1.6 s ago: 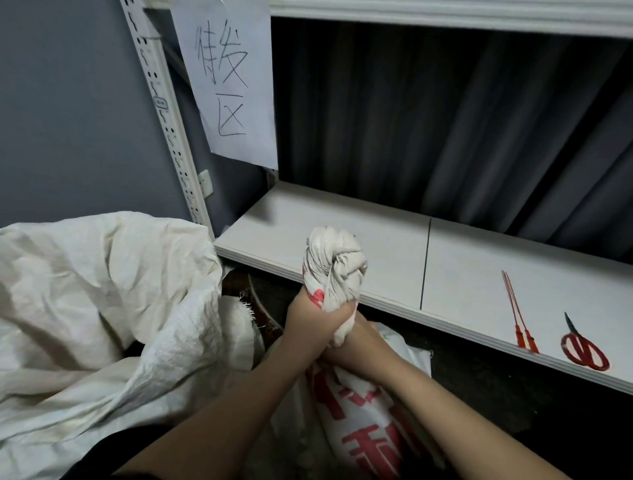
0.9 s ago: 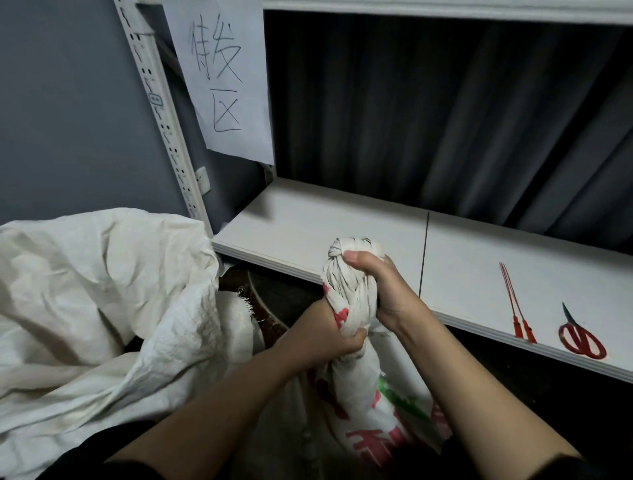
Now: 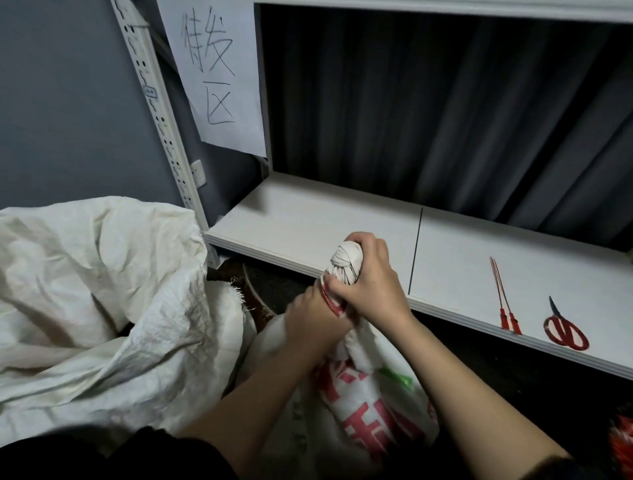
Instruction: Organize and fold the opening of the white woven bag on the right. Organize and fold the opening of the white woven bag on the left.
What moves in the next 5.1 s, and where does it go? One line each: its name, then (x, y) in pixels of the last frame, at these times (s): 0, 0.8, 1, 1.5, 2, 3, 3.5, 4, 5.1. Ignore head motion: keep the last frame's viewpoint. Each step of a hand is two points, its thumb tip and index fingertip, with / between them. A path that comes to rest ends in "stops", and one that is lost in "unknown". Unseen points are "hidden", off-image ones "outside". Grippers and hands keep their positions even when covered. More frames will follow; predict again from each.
white woven bag with red and green print: (344, 381) (326, 383) (326, 387) (330, 394) (331, 406) (312, 442) (263, 380) stops
large crumpled white woven bag: (109, 322) (109, 322) (109, 322) (109, 322) (109, 322) (109, 322) (109, 322) (98, 333) (118, 318)
left hand: (357, 303)/(333, 278) (327, 351)/(310, 334) (327, 360)/(304, 339) (328, 403)/(300, 344) (312, 403)/(306, 373) (263, 329)/(270, 331) (133, 288)/(129, 272) (140, 260)/(128, 236) (161, 236)/(178, 232)
right hand: (325, 275)/(344, 242) (299, 335)/(317, 304) (304, 339)/(324, 308) (309, 356)/(319, 320) (292, 365)/(302, 328) (300, 289)/(312, 303) (164, 269)/(211, 255) (101, 224)/(124, 216) (165, 125)/(160, 128)

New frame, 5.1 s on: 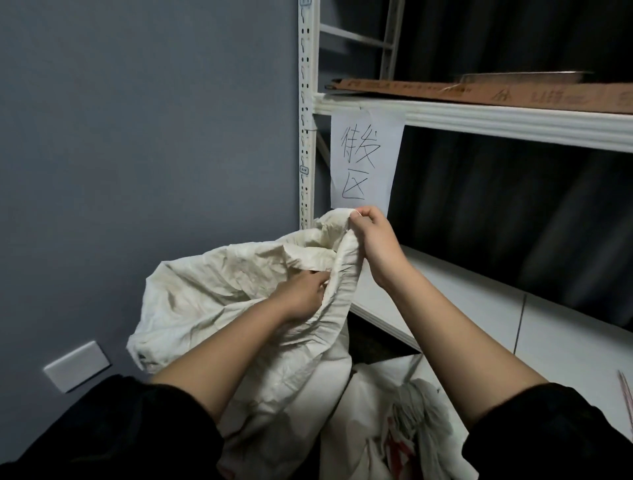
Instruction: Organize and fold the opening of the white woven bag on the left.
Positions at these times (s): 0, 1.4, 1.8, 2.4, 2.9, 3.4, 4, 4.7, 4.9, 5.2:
large crumpled white woven bag: (267, 336) (276, 327) (279, 327) (282, 322) (288, 338) (288, 327) (282, 317) (294, 320) (300, 312) (296, 300)
left hand: (324, 285)/(330, 284) (275, 209)/(273, 204) (306, 208)/(293, 197) (213, 212)/(206, 216) (264, 213)/(254, 209) (268, 258)/(271, 239) (244, 178)/(222, 178) (275, 184)/(267, 172) (261, 274)/(263, 254) (236, 198)/(225, 195)
right hand: (351, 215)/(350, 218) (400, 205)/(398, 204) (321, 199)/(326, 201) (337, 178)/(340, 200) (304, 221)/(313, 233) (271, 149)/(269, 158) (276, 240)/(267, 222) (305, 162)/(300, 161) (326, 148)/(312, 141) (326, 160)/(321, 123)

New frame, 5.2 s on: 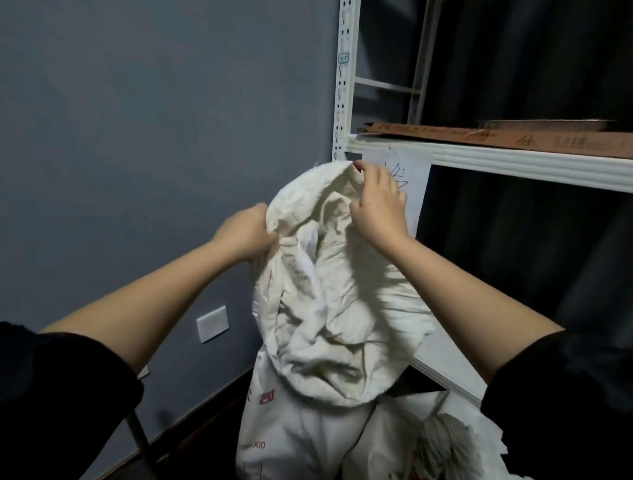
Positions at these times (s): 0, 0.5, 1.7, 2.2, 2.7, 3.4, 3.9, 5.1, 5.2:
large crumpled white woven bag: (326, 322) (317, 313) (345, 297) (346, 282) (349, 281) (346, 287) (324, 306) (326, 283) (328, 283)
left hand: (279, 227)/(270, 224) (286, 180)/(282, 184) (335, 235)/(322, 218) (341, 277)/(333, 259) (316, 249)/(323, 255) (328, 236)/(346, 219) (310, 251)/(327, 247) (316, 229)/(317, 230) (336, 240)/(332, 234)
right hand: (359, 197)/(356, 165) (283, 257)/(307, 237) (363, 176)/(366, 188) (394, 60)/(394, 82) (408, 74)/(433, 106) (380, 74)/(372, 95) (349, 165)/(364, 135) (337, 98)/(355, 113) (348, 104)/(369, 117)

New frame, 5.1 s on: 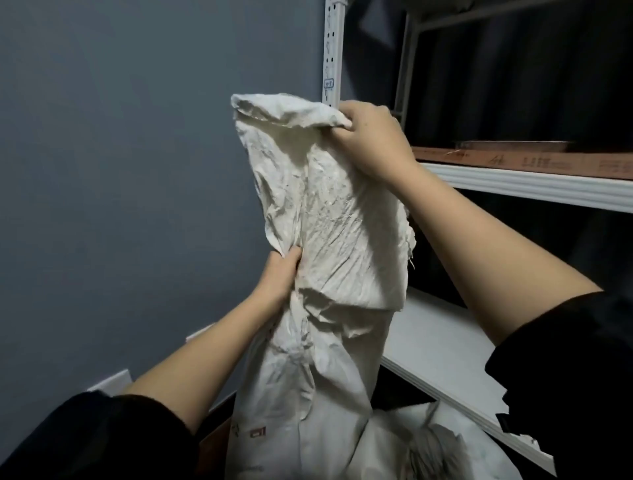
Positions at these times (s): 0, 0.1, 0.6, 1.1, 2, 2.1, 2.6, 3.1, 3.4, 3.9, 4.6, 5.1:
large crumpled white woven bag: (316, 297) (318, 297) (306, 310) (309, 304) (306, 297) (309, 297) (294, 300) (294, 294) (301, 288) (291, 295) (306, 292) (308, 298)
left hand: (306, 245)/(307, 246) (325, 256)/(321, 250) (291, 276)/(298, 257) (319, 280)/(305, 282) (325, 275)/(303, 287) (331, 281)/(304, 298) (298, 273)/(301, 272) (306, 268)/(305, 276) (326, 257)/(319, 266) (299, 272)/(306, 265) (344, 253)/(329, 254) (341, 275)/(338, 283)
right hand: (324, 127)/(341, 139) (334, 131)/(353, 142) (354, 188)/(334, 186) (347, 181)/(344, 194) (351, 151)/(349, 166) (340, 149)/(334, 162) (329, 201)/(336, 142) (360, 197)/(357, 188) (333, 157)/(338, 140) (351, 192)/(368, 162) (309, 218)/(309, 216) (327, 200)/(331, 205)

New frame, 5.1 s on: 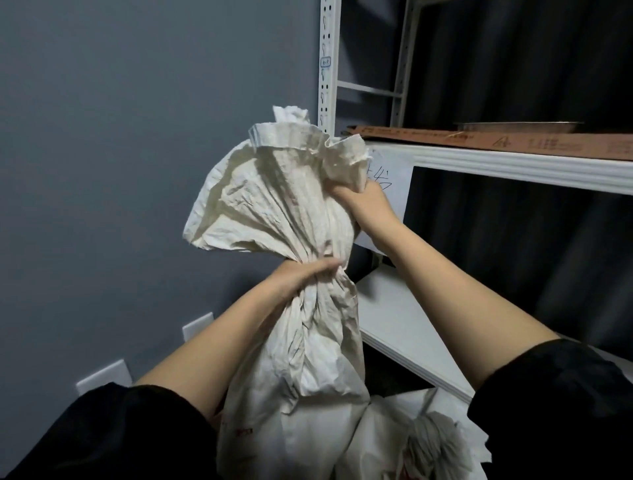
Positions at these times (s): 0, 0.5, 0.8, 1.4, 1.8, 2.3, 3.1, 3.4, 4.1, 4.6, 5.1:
large crumpled white woven bag: (305, 287) (314, 282) (316, 285) (296, 284) (292, 293) (311, 280) (322, 281) (316, 285) (324, 290) (297, 300) (305, 324)
left hand: (339, 262)/(335, 271) (336, 276)/(330, 282) (344, 272)/(340, 280) (302, 231)/(313, 240) (289, 236)/(302, 241) (335, 240)/(336, 262) (331, 297)/(335, 285) (335, 307)/(331, 271) (328, 291)/(326, 290) (305, 295)/(309, 289) (325, 325)/(321, 321)
right hand: (324, 184)/(328, 189) (346, 115)/(320, 135) (360, 124)/(332, 146) (315, 259)/(314, 269) (316, 282)/(326, 298) (292, 283)/(294, 265) (303, 247)/(303, 256) (303, 251)/(306, 238) (317, 250)/(319, 242) (324, 255)/(329, 270) (312, 281)/(305, 282)

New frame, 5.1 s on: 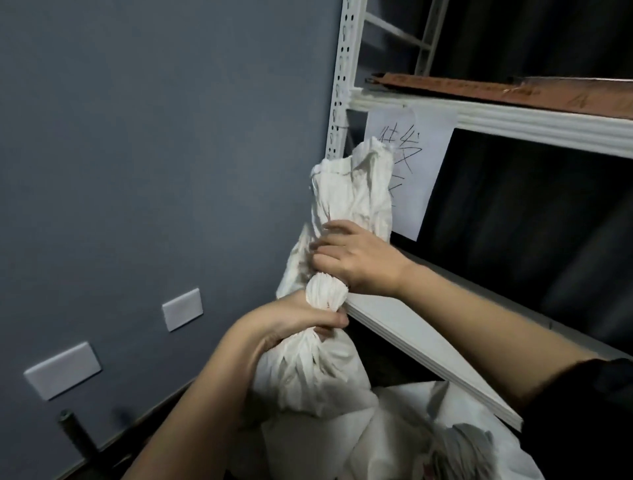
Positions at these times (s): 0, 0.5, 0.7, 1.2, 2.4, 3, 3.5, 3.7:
large crumpled white woven bag: (321, 317) (349, 365) (349, 368) (323, 333) (341, 363) (328, 338) (330, 325) (331, 327)
left hand: (348, 320)/(344, 316) (330, 307)/(329, 266) (336, 323)/(336, 282) (306, 271)/(302, 289) (322, 326)/(327, 286) (324, 280)/(317, 286) (338, 291)/(340, 303) (348, 312)/(345, 299)
right hand: (330, 263)/(320, 263) (357, 323)/(342, 311) (356, 332)/(339, 320) (319, 283)/(315, 263) (367, 328)/(362, 314) (339, 277)/(337, 256) (353, 266)/(323, 246) (362, 243)/(347, 242)

